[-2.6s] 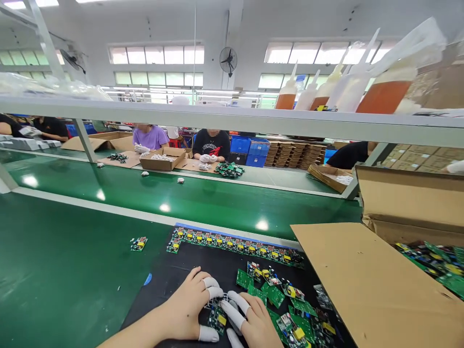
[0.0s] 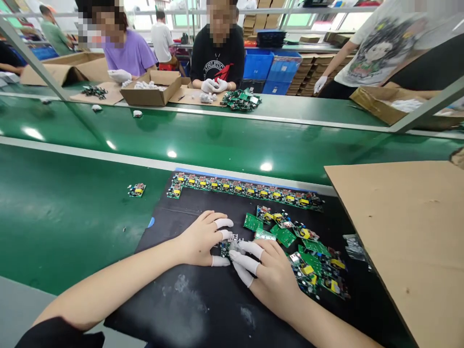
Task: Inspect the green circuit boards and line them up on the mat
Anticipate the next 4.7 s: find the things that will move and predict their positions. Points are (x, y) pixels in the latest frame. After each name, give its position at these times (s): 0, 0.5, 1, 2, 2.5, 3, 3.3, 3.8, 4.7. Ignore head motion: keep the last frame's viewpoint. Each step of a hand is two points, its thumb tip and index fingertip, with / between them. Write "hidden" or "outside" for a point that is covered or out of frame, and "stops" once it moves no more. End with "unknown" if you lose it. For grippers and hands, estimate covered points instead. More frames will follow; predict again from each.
green circuit board: (228, 247) (226, 247) (219, 253) (207, 274) (153, 216) (148, 210) stops
green circuit board: (253, 223) (253, 223) (253, 223) (253, 223) (253, 223) (253, 223) (249, 224) (221, 221) (218, 237)
gray cleaning putty lump: (237, 246) (235, 250) (229, 261) (228, 288) (229, 272) hidden hidden hidden (241, 278)
left hand: (228, 260)/(232, 238) (226, 259)/(232, 238) (221, 260)/(222, 236) (208, 285)/(206, 263) (145, 222)/(152, 214) (233, 233)/(243, 216) (241, 229)/(243, 217) (214, 213)/(209, 218) (216, 245)/(220, 223)
right hand: (239, 255)/(228, 253) (240, 252)/(232, 251) (242, 264)/(228, 262) (230, 286)/(226, 286) (234, 273)/(220, 266) (223, 294)/(220, 292) (228, 295)/(226, 286) (226, 287)/(223, 282) (234, 285)/(250, 279)

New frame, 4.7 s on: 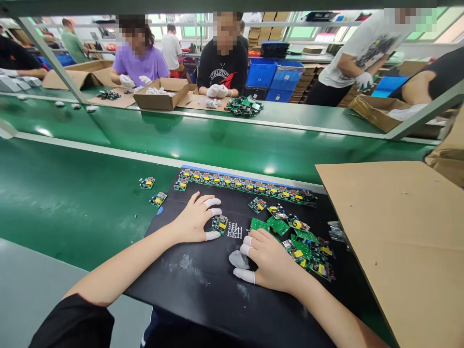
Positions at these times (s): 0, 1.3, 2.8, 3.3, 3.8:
green circuit board: (220, 224) (224, 243) (226, 251) (225, 253) (222, 251)
gray cleaning putty lump: (239, 259) (237, 250) (236, 238) (232, 243) (227, 245)
left hand: (217, 232)/(222, 213) (224, 256)/(224, 238) (222, 262)/(233, 236) stops
right hand: (233, 265)/(247, 259) (228, 250)/(239, 255) (235, 237)/(231, 231) (230, 242)/(226, 239) (226, 245)/(220, 243)

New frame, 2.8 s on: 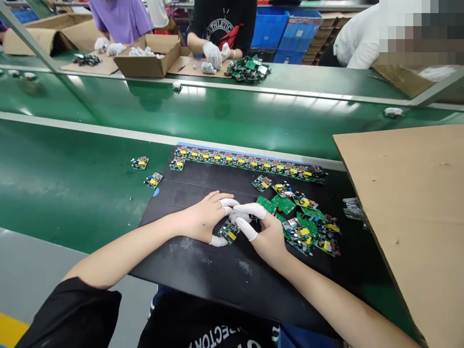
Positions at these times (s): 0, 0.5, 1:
gray cleaning putty lump: (240, 218) (236, 224) (230, 226)
right hand: (238, 218)/(235, 211) (233, 223)/(229, 220) (229, 226)/(222, 224)

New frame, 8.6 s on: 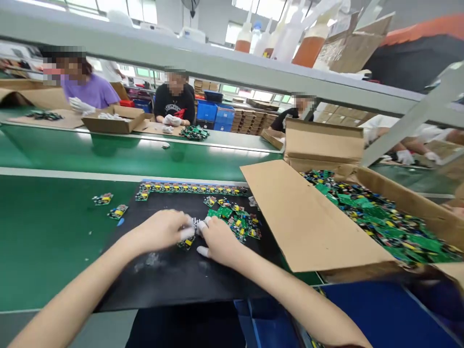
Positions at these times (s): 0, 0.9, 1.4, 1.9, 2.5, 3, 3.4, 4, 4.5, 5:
green circuit board: (187, 242) (186, 221) (193, 219) (194, 220) (113, 196) (120, 192) stops
green circuit board: (210, 201) (210, 201) (210, 201) (210, 201) (210, 201) (210, 201) (206, 198) (193, 218) (190, 219) (192, 224)
gray cleaning putty lump: (202, 227) (194, 213) (199, 214) (205, 215) (200, 219) stops
left hand: (191, 233)/(185, 237) (185, 229)/(192, 207) (194, 232)/(194, 205) (195, 235)/(195, 209) (119, 196)/(110, 192) (169, 197)/(169, 182) (184, 211)/(185, 190) (194, 226)/(196, 206) (192, 228)/(195, 204) (195, 234)/(197, 211)
right hand: (199, 246)/(200, 230) (192, 216)/(190, 225) (199, 216)/(197, 228) (199, 215)/(202, 236) (206, 208)/(200, 208) (209, 204)/(217, 196) (204, 203)/(210, 193) (192, 227)/(197, 204) (196, 222)/(191, 221) (195, 226)/(195, 231)

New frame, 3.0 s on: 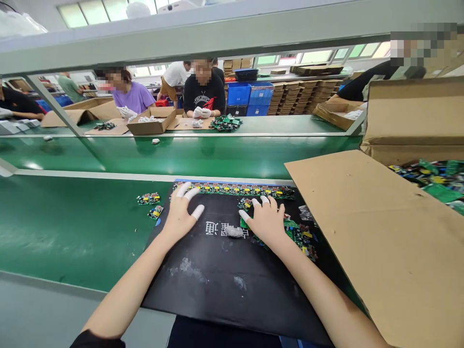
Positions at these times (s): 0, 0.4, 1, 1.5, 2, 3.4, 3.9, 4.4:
green circuit board: (245, 204) (239, 206) (225, 235) (222, 234) (224, 241) (226, 246) (225, 247) (217, 240)
left hand: (199, 203)/(198, 188) (215, 221)/(215, 199) (226, 243)/(227, 220) (224, 245)/(226, 218) (227, 253)/(229, 226) (230, 256)/(232, 232) (231, 265)/(232, 231) (221, 252)/(223, 229)
right hand: (243, 209)/(253, 199) (238, 212)/(244, 201) (224, 246)/(229, 219) (228, 240)/(222, 237) (227, 245)/(228, 249) (228, 251)/(226, 254) (231, 250)/(227, 254) (237, 237)/(224, 215)

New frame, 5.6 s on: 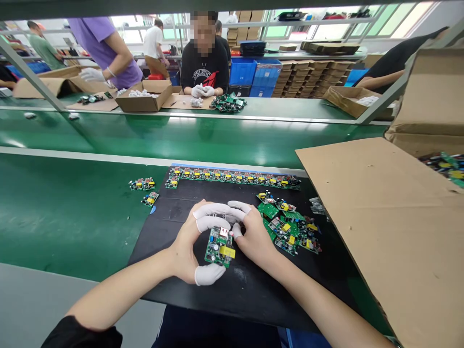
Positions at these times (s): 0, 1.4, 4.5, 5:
left hand: (221, 262)/(227, 229) (228, 255)/(227, 227) unknown
right hand: (238, 224)/(221, 209) (243, 247)/(238, 238) unknown

